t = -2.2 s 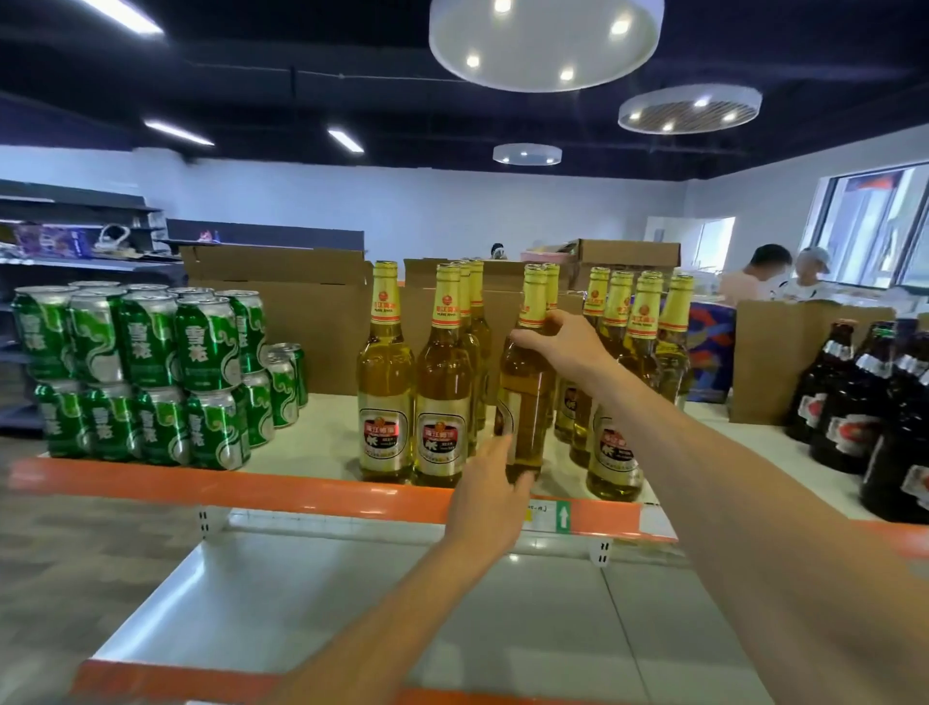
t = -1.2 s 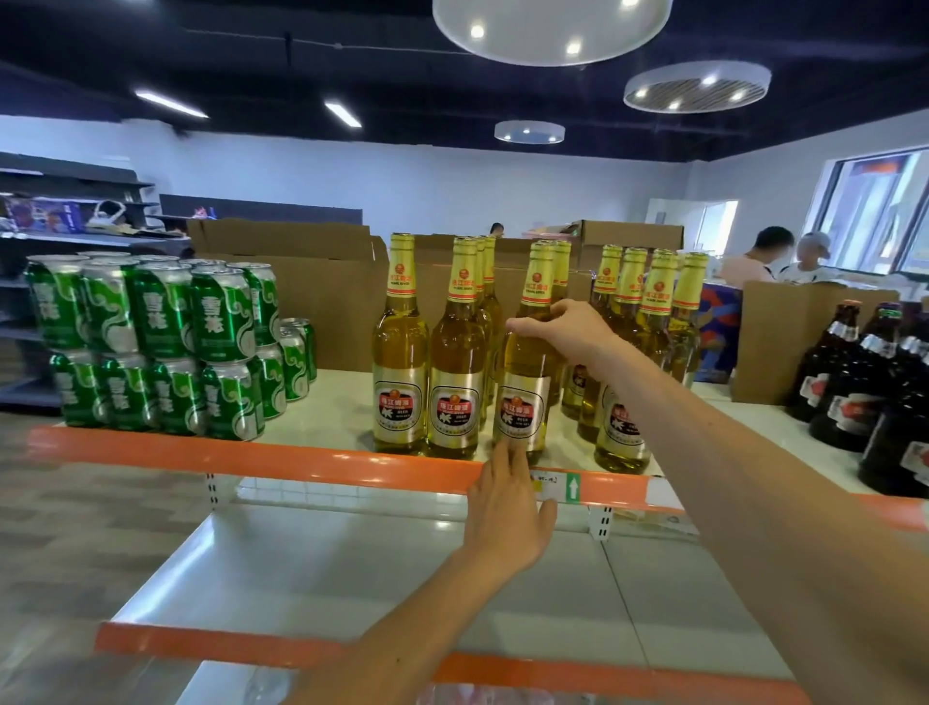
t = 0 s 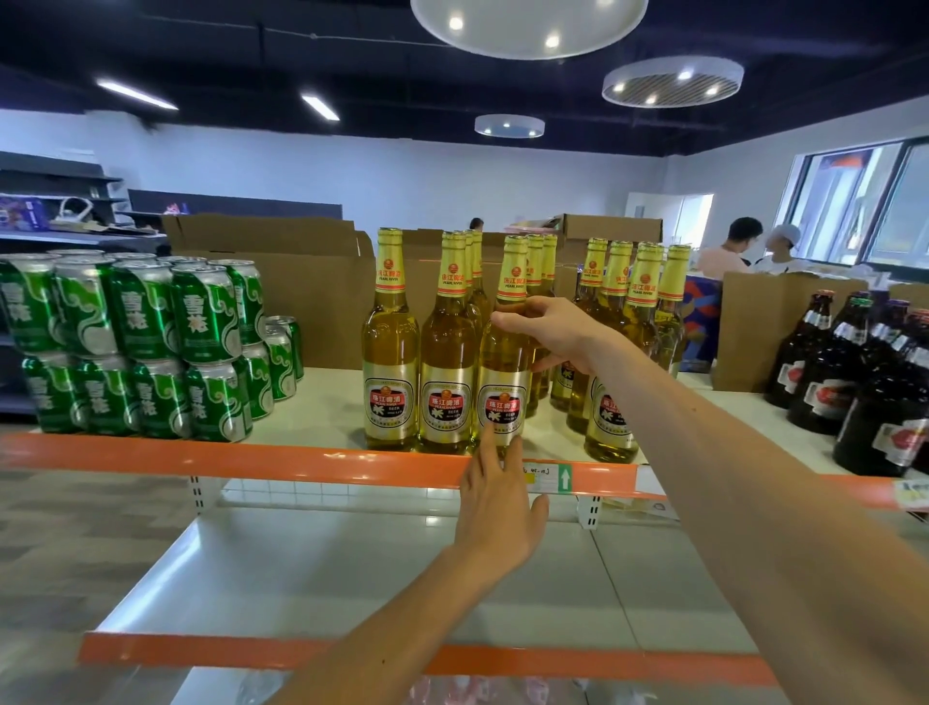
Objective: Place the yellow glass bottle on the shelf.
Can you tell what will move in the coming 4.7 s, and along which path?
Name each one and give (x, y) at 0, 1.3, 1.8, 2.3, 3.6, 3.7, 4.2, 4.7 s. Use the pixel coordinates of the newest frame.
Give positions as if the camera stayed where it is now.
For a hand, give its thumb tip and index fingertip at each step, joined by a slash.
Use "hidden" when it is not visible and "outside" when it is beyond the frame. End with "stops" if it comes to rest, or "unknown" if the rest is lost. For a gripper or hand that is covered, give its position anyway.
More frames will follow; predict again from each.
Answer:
yellow glass beer bottle: (620, 375) (598, 370) (558, 369) stops
yellow glass beer bottle: (594, 356) (594, 356) (594, 356) (594, 356) (612, 355) (611, 355) (593, 356) (590, 335)
left hand: (549, 490)/(520, 424) (646, 483)/(626, 435) (608, 480)/(588, 432) (607, 483)/(587, 436) (639, 504)/(613, 460) (638, 505)/(615, 462) (623, 506)/(608, 463) (605, 511)/(597, 472)
right hand: (494, 319)/(506, 313) (588, 318)/(596, 318) (549, 315)/(553, 316) (551, 318)/(556, 319) (612, 284)/(622, 263) (605, 280)/(614, 264) (583, 278)/(600, 260) (568, 278)/(573, 264)

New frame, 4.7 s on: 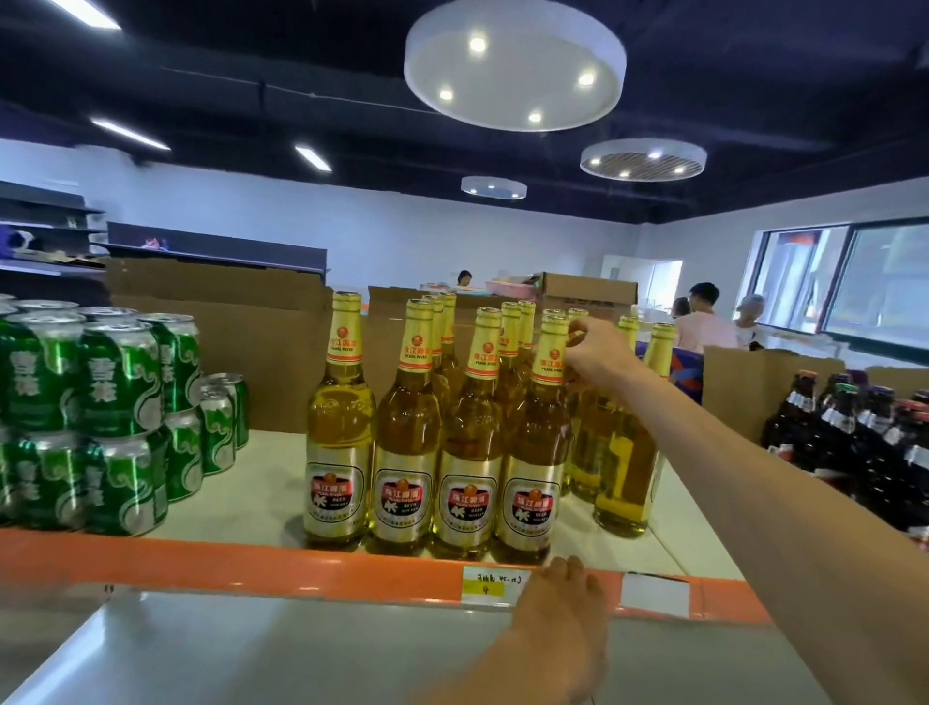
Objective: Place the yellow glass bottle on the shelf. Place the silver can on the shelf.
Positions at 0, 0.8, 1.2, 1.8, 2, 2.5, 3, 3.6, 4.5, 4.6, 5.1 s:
left hand: (586, 634)/(576, 579) (616, 639)/(592, 579) (639, 599)/(623, 559) (800, 623)/(759, 538) outside/(894, 570) outside outside outside outside outside outside
right hand: (546, 352)/(552, 337) (546, 357)/(550, 335) (596, 375)/(593, 375) (736, 523)/(734, 533) (882, 560)/(888, 589) outside outside outside outside outside outside

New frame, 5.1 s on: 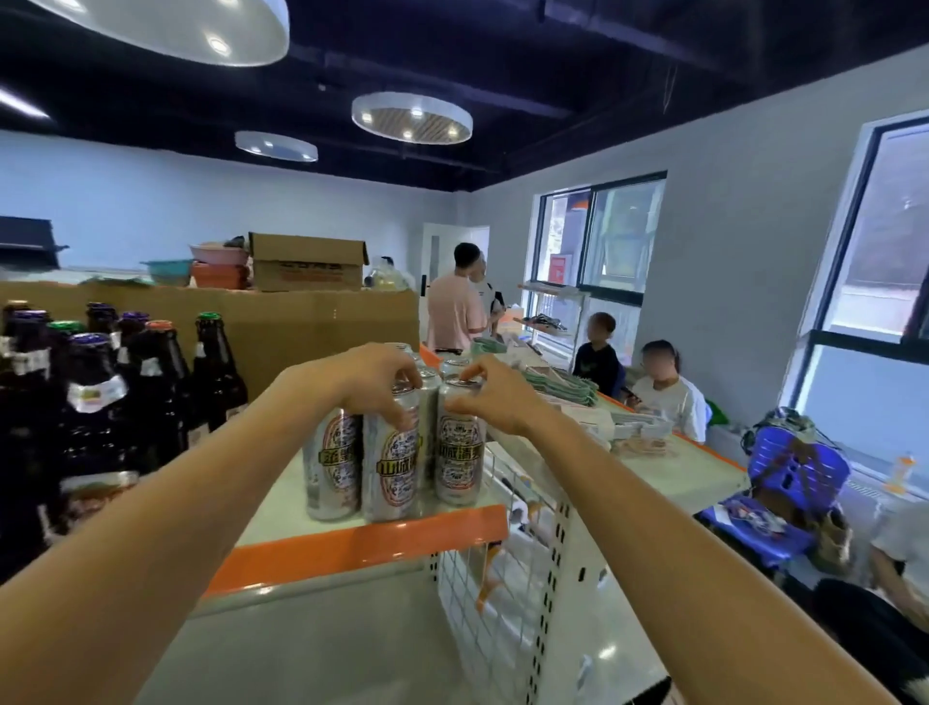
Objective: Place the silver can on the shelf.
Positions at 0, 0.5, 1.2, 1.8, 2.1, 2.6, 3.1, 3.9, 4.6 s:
silver beer can: (460, 442) (455, 448) (449, 447) (439, 451) stops
left hand: (411, 427)/(421, 385) (404, 428)/(418, 389) (416, 406)/(407, 371) (408, 418)/(399, 379) (407, 420)/(398, 374) (377, 347)/(372, 339) (375, 382)/(373, 360) (388, 378)/(388, 372) (326, 429)/(328, 408)
right hand: (441, 403)/(457, 378) (444, 408)/(455, 383) (445, 411)/(449, 383) (434, 414)/(440, 388) (435, 412)/(439, 386) (484, 353)/(480, 352) (390, 381)/(395, 372) (415, 383)/(405, 371) (373, 352)/(371, 347)

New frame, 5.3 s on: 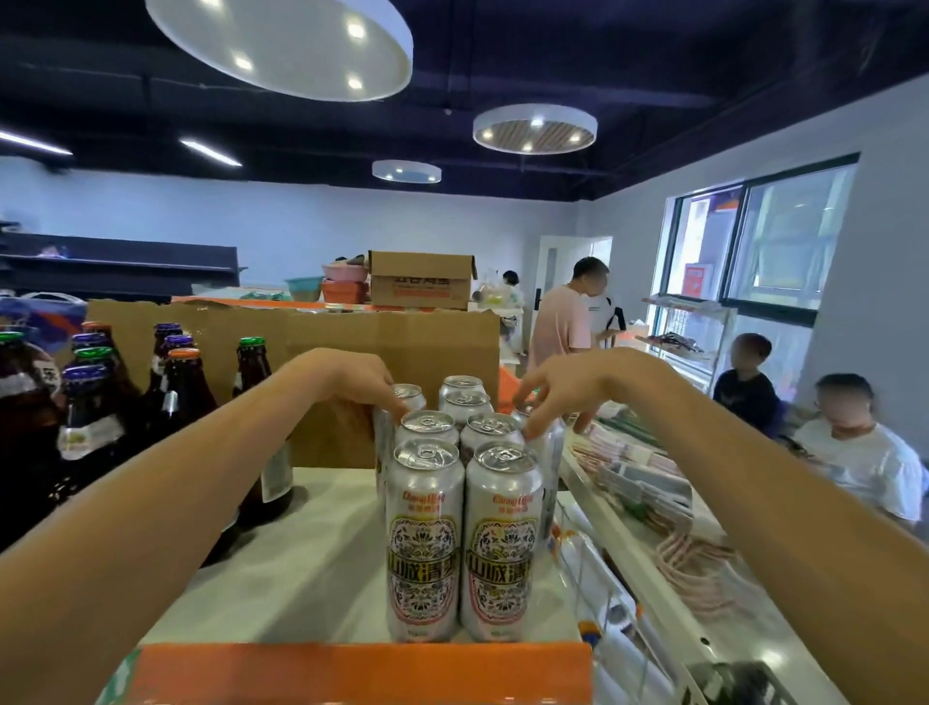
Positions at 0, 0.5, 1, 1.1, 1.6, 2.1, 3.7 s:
silver beer can: (398, 448) (388, 455) (374, 457) (374, 457) (374, 457) (374, 457) (431, 394)
silver beer can: (544, 462) (521, 424) (495, 408) (492, 407) stops
silver beer can: (466, 406) (466, 406) (446, 406) (443, 406) (431, 406) stops
left hand: (410, 413)/(389, 416) (401, 416)/(389, 413) (427, 413)/(453, 383) (419, 416)/(456, 390) (406, 421)/(444, 394) (412, 415)/(436, 396) (433, 392)/(434, 369)
right hand: (522, 433)/(513, 400) (514, 421)/(501, 385) (499, 415)/(480, 392) (497, 414)/(481, 391) (487, 412)/(473, 390) (485, 405)/(474, 391) (466, 388)/(477, 374)

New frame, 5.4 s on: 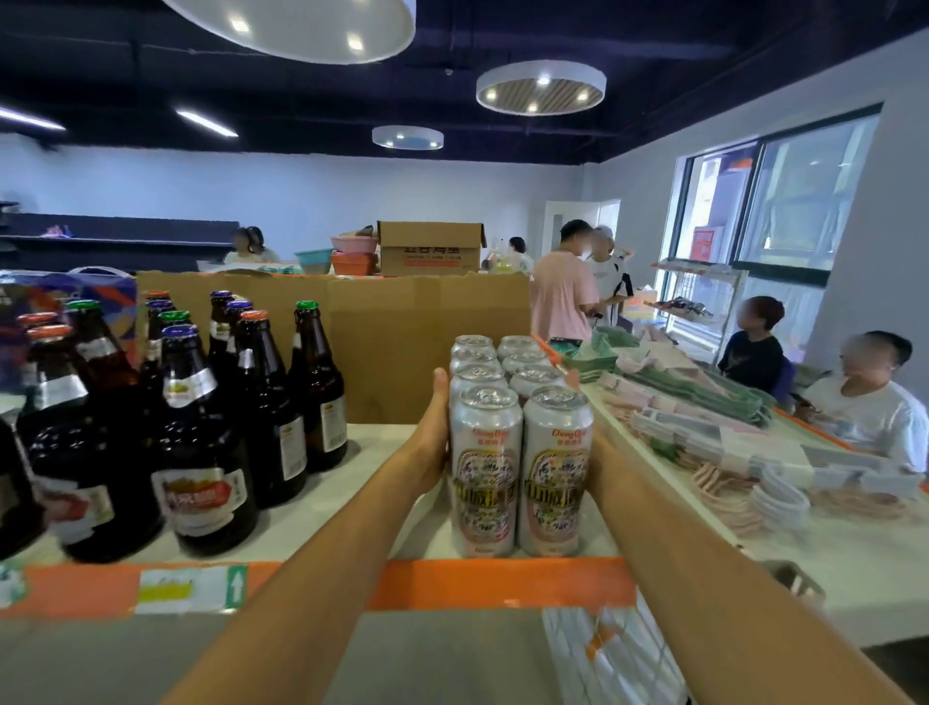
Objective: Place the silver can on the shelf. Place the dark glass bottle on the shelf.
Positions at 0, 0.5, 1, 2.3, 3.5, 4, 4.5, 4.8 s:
silver beer can: (485, 472) (487, 475) (468, 456) stops
silver beer can: (472, 349) (477, 355) hidden (367, 418) hidden hidden hidden hidden
silver beer can: (476, 381) (479, 387) hidden (406, 467) hidden hidden hidden hidden
silver beer can: (473, 362) (477, 369) hidden (384, 441) hidden hidden hidden hidden
dark glass beer bottle: (84, 454) (84, 454) (84, 454) (84, 454) (45, 444) (28, 441) (17, 443) outside
dark glass beer bottle: hidden hidden hidden (34, 420) (22, 427) outside stops
dark glass beer bottle: hidden (56, 494) (56, 494) (102, 452) stops
dark glass beer bottle: (199, 451) (199, 451) (199, 451) (152, 461) (55, 480) stops
left hand: (441, 371)/(494, 392) (446, 421)/(507, 439) (38, 380)/(56, 356) (108, 525)/(72, 479) outside outside outside outside

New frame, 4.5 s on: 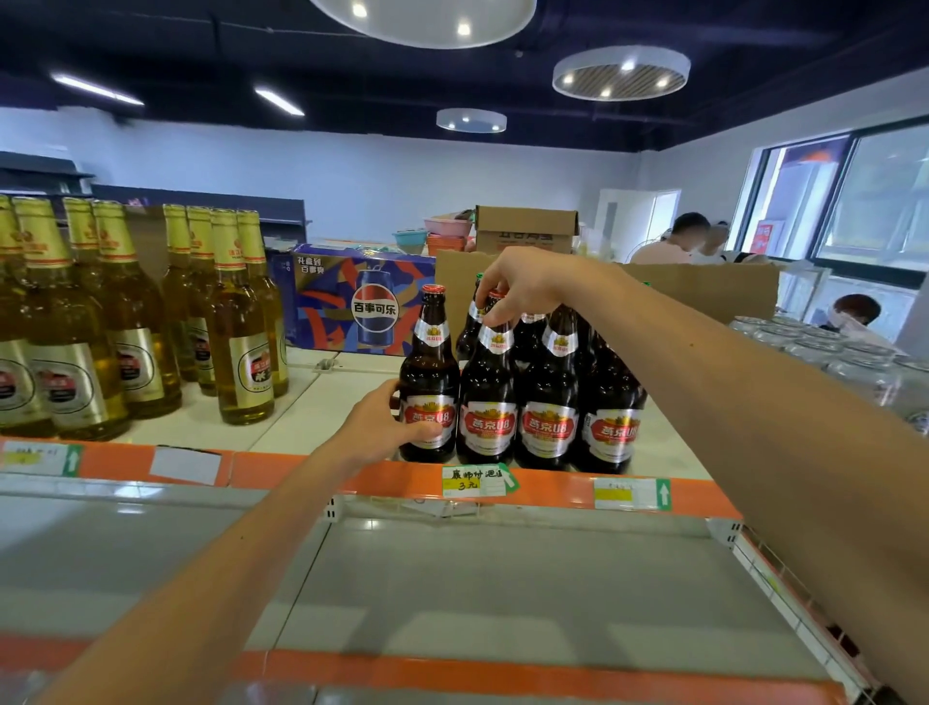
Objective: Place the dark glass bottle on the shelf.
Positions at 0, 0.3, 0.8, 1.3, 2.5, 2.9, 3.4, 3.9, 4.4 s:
left hand: (441, 428)/(421, 384) (440, 429)/(426, 389) (439, 432)/(428, 391) (443, 436)/(436, 394) (444, 435)/(436, 396) (443, 434)/(436, 397) (431, 345)/(425, 351) (548, 248)/(540, 258) (468, 247)/(461, 260)
right hand: (485, 316)/(478, 307) (486, 317)/(479, 308) (482, 284)/(487, 258) (614, 367)/(618, 349) (545, 319)/(558, 303) (549, 321)/(554, 303) (579, 241)/(588, 231) (594, 273)/(601, 279) (556, 294)/(577, 296)

